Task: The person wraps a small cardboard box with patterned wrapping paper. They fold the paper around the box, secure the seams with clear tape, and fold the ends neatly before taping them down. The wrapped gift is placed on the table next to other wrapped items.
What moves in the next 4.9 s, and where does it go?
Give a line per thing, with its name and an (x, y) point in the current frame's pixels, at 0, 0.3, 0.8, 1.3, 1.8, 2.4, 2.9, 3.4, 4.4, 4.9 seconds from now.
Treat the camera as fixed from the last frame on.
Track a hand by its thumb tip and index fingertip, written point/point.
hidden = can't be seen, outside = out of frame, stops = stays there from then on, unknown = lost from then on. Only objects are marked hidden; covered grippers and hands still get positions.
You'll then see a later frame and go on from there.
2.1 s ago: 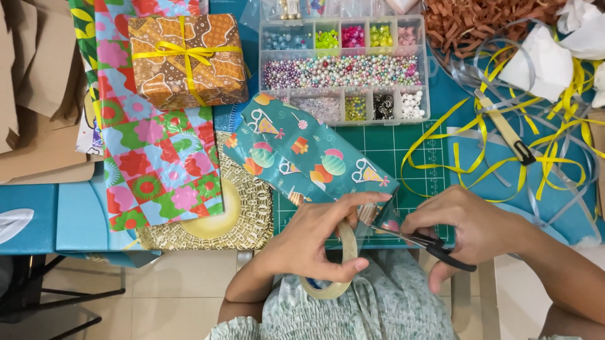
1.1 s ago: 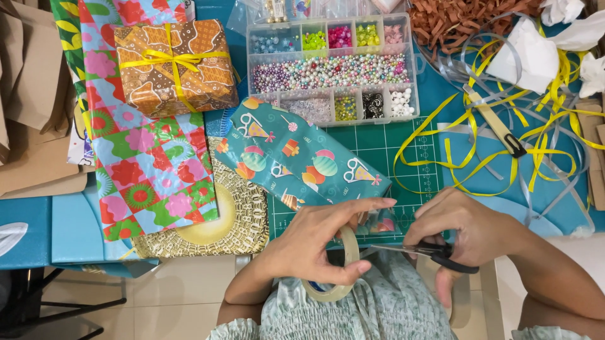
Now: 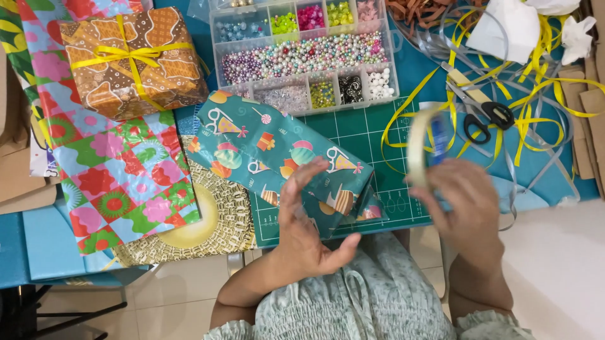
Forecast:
roll of clear tape: (430, 149) (488, 105) (483, 111) stops
left hand: (353, 234)/(293, 182) (373, 209)/(352, 187) (344, 196)/(350, 169) (351, 199)/(354, 174) (356, 213)/(360, 195) (357, 211)/(356, 200) (353, 210)/(352, 187) stops
right hand: (408, 191)/(413, 179) (451, 126)/(472, 108) (368, 212)/(359, 204) (361, 218)/(359, 212) (381, 222)/(386, 221) (364, 211)/(388, 202) (386, 203)/(378, 181) (351, 205)/(347, 203) (373, 203)/(377, 209) (370, 201)/(375, 205)

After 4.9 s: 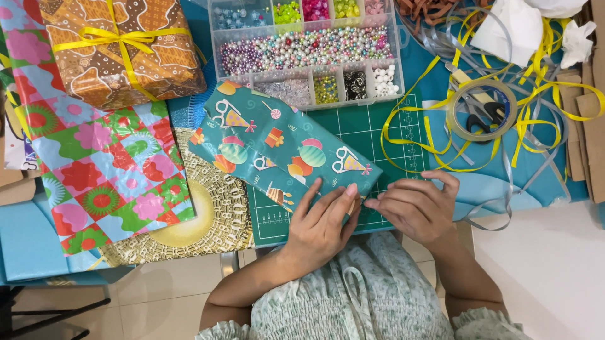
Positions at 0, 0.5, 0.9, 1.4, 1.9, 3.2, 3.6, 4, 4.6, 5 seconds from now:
box wrapped in teal patterned paper: (300, 156) (300, 155) (302, 154) (304, 155) (304, 159) (257, 233) (298, 179) (290, 175) (282, 183) (280, 185)
left hand: (356, 203)/(354, 182) (354, 224)/(374, 216) (355, 220)/(376, 214) (356, 221)/(375, 210) (357, 219)/(364, 206) (225, 321)/(178, 231) (306, 254)/(274, 175) (336, 245)/(320, 154) (355, 230)/(349, 151) (350, 228)/(349, 164)
right hand: (371, 197)/(376, 201) (365, 190)/(368, 188) (354, 181)/(360, 177) (352, 179)/(349, 166) (374, 143)/(370, 129) (350, 224)/(350, 182) (408, 160)/(380, 149) (382, 169)/(359, 161) (390, 157)/(402, 131) (366, 164)/(384, 143)

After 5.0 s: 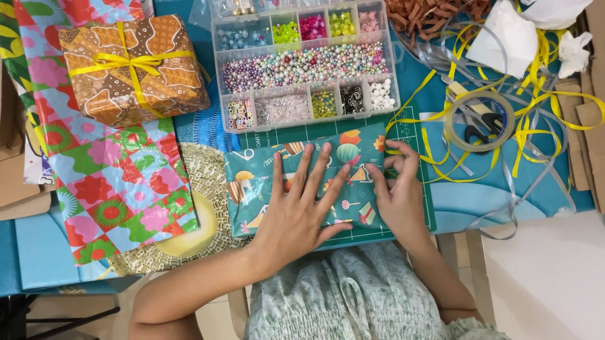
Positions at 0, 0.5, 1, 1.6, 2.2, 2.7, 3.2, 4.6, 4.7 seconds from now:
box wrapped in teal patterned paper: (288, 186) (285, 185) (285, 185) (286, 187) (293, 186) (292, 185) (290, 181) (287, 173) (287, 174)
left hand: (356, 227)/(354, 164) (339, 217)/(351, 172) (340, 210)/(347, 193) (332, 206)/(346, 197) (361, 235)/(353, 197) (360, 228)/(351, 200) (354, 228)/(350, 206) (348, 206)/(344, 198) (347, 202)/(342, 186)
right hand: (371, 165)/(389, 145) (361, 165)/(380, 146) (342, 231)/(350, 216) (364, 223)/(370, 217) (381, 172)/(382, 153) (375, 139)/(377, 133) (352, 247)/(348, 193) (352, 190)/(359, 186) (354, 190)/(362, 188)

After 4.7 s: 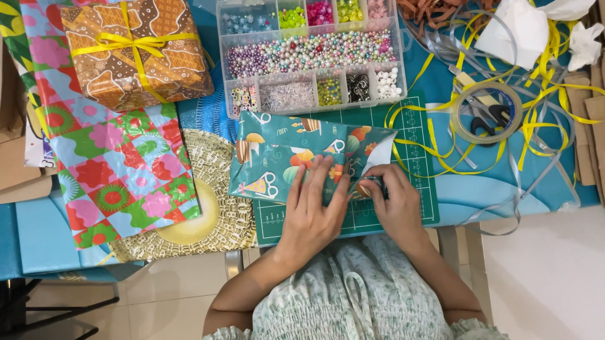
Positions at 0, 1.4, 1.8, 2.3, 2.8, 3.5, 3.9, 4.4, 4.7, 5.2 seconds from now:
box wrapped in teal patterned paper: (290, 161) (281, 166) (279, 165) (276, 165) stops
left hand: (352, 190)/(347, 174) (327, 197)/(333, 176) (326, 192)/(331, 174) (320, 190)/(326, 170) (322, 188)/(323, 174) (326, 190)/(325, 173) (326, 186)/(327, 173) (325, 186)/(325, 173) (324, 186)/(334, 171) (328, 185)/(338, 168)
right hand: (358, 179)/(366, 178) (329, 224)/(367, 173) (338, 204)/(365, 182) (370, 189)/(382, 178) (316, 232)/(314, 223) (342, 204)/(366, 180) (357, 195)/(372, 180) (315, 247)/(324, 207) (344, 226)/(353, 183) (359, 171)/(361, 160)

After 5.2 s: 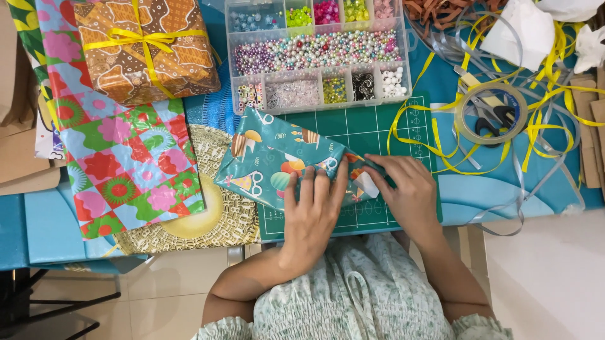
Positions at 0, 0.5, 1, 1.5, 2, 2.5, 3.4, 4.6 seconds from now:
box wrapped in teal patterned paper: (282, 164) (281, 163) (281, 165) (298, 162) (309, 153) (314, 148) (313, 148) (317, 166)
left hand: (334, 181)/(345, 164) (338, 180)/(347, 162) (308, 176)/(324, 157) (338, 198)/(351, 177) (340, 195)/(355, 179) (343, 195)/(360, 176) (341, 194)/(358, 175) (342, 214)/(342, 194)
right hand: (365, 168)/(367, 157) (348, 194)/(355, 202) (336, 196)/(338, 205) (336, 215)/(336, 217) (358, 248)/(352, 202) (353, 234)/(350, 238) (357, 239)/(355, 231) (352, 217)/(375, 224)

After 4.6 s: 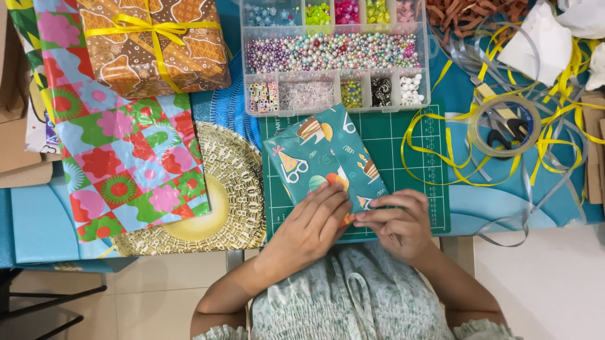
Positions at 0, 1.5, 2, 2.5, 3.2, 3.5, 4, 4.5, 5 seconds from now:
box wrapped in teal patterned paper: (325, 168) (327, 163) (328, 155) (325, 153) (326, 158) stops
roll of clear tape: (504, 126) (525, 115) (469, 149) (382, 204) (389, 228) (388, 231) (394, 233) (378, 215) (391, 220)
left hand: (350, 219)/(351, 199) (351, 221)/(365, 215) (378, 236)/(359, 198) (379, 242)/(351, 197) (392, 244)/(394, 197) (392, 234)/(396, 201) (393, 237)/(388, 201) (373, 208)/(391, 208) (389, 245)/(383, 192)
right hand: (357, 220)/(381, 230) (472, 125)/(495, 119) (470, 191)/(500, 183) (396, 245)/(413, 240) (409, 235)/(432, 211) (401, 225)/(419, 201) (397, 224)/(405, 210) (384, 249)/(406, 226) (378, 245)/(407, 253)

